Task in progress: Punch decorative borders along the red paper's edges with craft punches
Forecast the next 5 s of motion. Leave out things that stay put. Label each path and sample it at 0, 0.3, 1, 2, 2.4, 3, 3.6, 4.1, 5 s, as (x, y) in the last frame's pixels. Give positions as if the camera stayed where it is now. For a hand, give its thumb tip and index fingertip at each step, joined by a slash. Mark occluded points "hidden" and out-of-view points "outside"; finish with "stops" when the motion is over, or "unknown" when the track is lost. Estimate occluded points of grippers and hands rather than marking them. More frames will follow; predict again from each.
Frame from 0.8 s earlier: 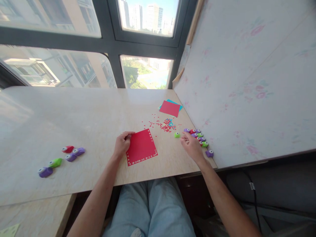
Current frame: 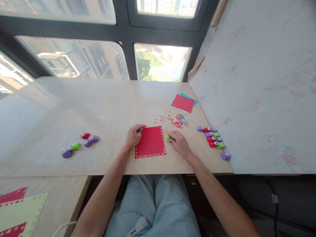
green craft punch: (169, 138) (166, 136) (165, 134) stops

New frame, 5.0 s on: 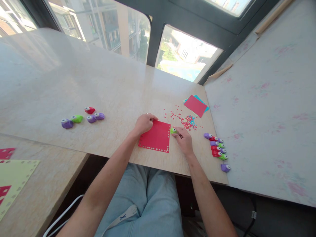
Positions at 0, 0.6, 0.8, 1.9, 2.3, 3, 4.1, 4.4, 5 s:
red paper with punched border: (156, 135) (156, 136) (156, 135) (159, 129) (158, 131) (159, 130) (158, 125) stops
left hand: (150, 121)/(157, 121) (150, 121)/(158, 120) (151, 121)/(157, 120) (153, 115)/(156, 112) (157, 118)/(157, 111) (158, 119)/(158, 115) (159, 113)/(159, 111) (159, 114)/(160, 113) (160, 115)/(160, 113)

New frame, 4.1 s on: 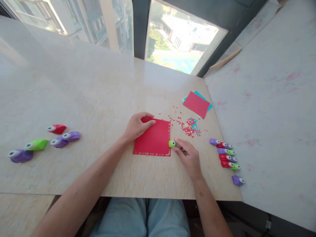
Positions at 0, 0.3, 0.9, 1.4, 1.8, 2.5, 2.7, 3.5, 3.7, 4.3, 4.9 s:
right hand: (175, 147)/(174, 140) (174, 147)/(173, 140) (174, 146)/(173, 140) (174, 147)/(173, 140) (174, 146)/(173, 140) (174, 146)/(173, 139) (174, 146)/(173, 139) (177, 138)/(180, 146) (174, 141)/(181, 148) (170, 142)/(180, 147) (171, 142)/(181, 147)

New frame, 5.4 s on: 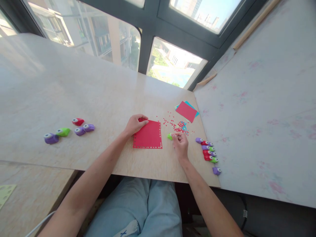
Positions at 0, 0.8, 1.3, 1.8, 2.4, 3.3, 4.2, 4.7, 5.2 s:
red paper with punched border: (148, 134) (149, 136) (151, 137) (152, 143) (152, 146) (153, 152) (152, 145) stops
green craft punch: (170, 136) (184, 137) (180, 130) (176, 132) (152, 120) (80, 117) stops
purple craft punch: (199, 140) (199, 140) (199, 140) (199, 140) (199, 140) (199, 140) (199, 140) (193, 141) (181, 141)
left hand: (147, 121)/(147, 120) (146, 123)/(148, 123) (146, 123)/(147, 123) (146, 130)/(148, 129) (147, 132)/(150, 130) (149, 135)/(150, 133) (149, 130)/(149, 131) stops
right hand: (174, 134)/(176, 135) (185, 135)/(184, 134) (178, 132)/(178, 129) (173, 133)/(176, 130) (148, 121)/(150, 119) (112, 120)/(109, 114) (196, 144)/(203, 138) (192, 139)/(191, 139) (183, 142)/(182, 139)

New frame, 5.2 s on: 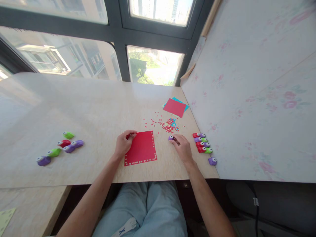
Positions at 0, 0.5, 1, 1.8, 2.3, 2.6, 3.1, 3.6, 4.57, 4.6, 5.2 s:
purple craft punch: (171, 138) (157, 138) stops
right hand: (171, 140)/(171, 136) (159, 140)/(155, 134) stops

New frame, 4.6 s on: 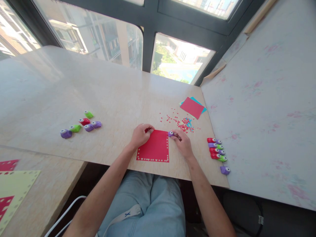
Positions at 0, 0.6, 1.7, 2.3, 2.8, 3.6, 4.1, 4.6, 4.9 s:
red paper with punched border: (154, 145) (153, 145) (158, 131) (157, 128) stops
left hand: (151, 130)/(154, 131) (151, 130)/(154, 130) (155, 118)/(157, 118) (155, 115)/(157, 115) stops
right hand: (173, 136)/(171, 132) (173, 136)/(171, 132) (173, 136)/(171, 132) (172, 137)/(172, 132) (172, 136)/(172, 131) (172, 136)/(172, 132) (174, 134)/(175, 131) (176, 130)/(178, 137) (171, 131)/(176, 137)

